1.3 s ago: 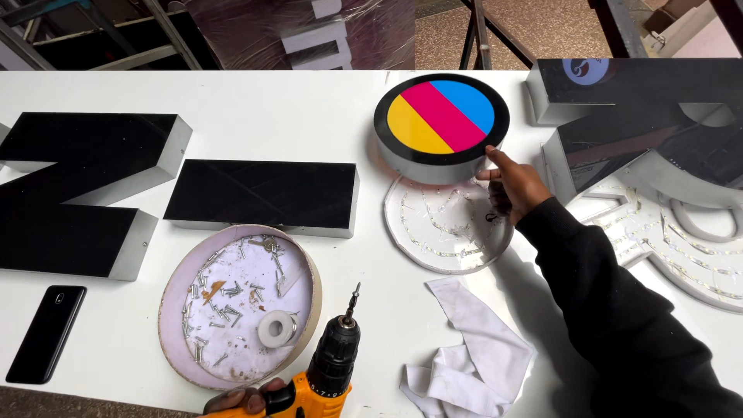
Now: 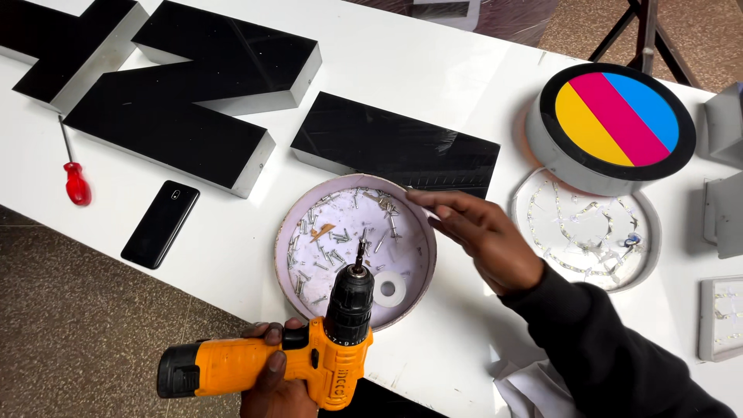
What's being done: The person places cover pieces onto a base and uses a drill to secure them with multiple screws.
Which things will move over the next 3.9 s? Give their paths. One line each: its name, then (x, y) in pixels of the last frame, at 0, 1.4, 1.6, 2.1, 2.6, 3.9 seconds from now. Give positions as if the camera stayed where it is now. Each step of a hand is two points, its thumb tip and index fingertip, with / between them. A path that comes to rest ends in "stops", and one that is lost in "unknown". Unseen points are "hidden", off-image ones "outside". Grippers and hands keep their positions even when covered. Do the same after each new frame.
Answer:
orange cordless drill: (331, 360) (731, 256) (654, 253) (612, 221) (611, 217) (608, 207)
left hand: (275, 357)/(262, 333) (567, 327)/(585, 277) (499, 249)/(504, 197) (480, 237)/(494, 187) (482, 232)/(498, 185) (478, 230)/(500, 184)
right hand: (440, 215)/(417, 206) (709, 280)/(655, 248) (644, 270)/(602, 251) (599, 234)/(572, 225) (596, 232)/(573, 222) (588, 218)/(569, 213)

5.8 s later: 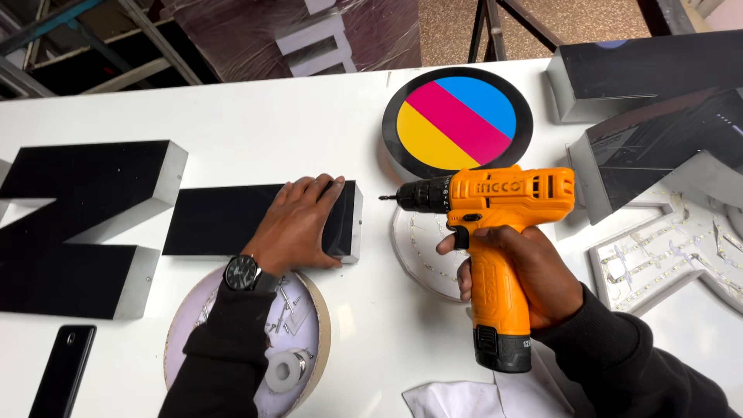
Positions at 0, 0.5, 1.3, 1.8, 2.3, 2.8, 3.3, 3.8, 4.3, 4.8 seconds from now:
orange cordless drill: (495, 207) (494, 212) (468, 225) (460, 226) stops
right hand: (480, 233)/(458, 223) (475, 236)/(459, 223) (445, 242)/(433, 240) (435, 233)/(428, 235) (433, 227)/(432, 227) (435, 224)/(429, 223) (436, 222)/(439, 222) (434, 223)/(433, 224) stops

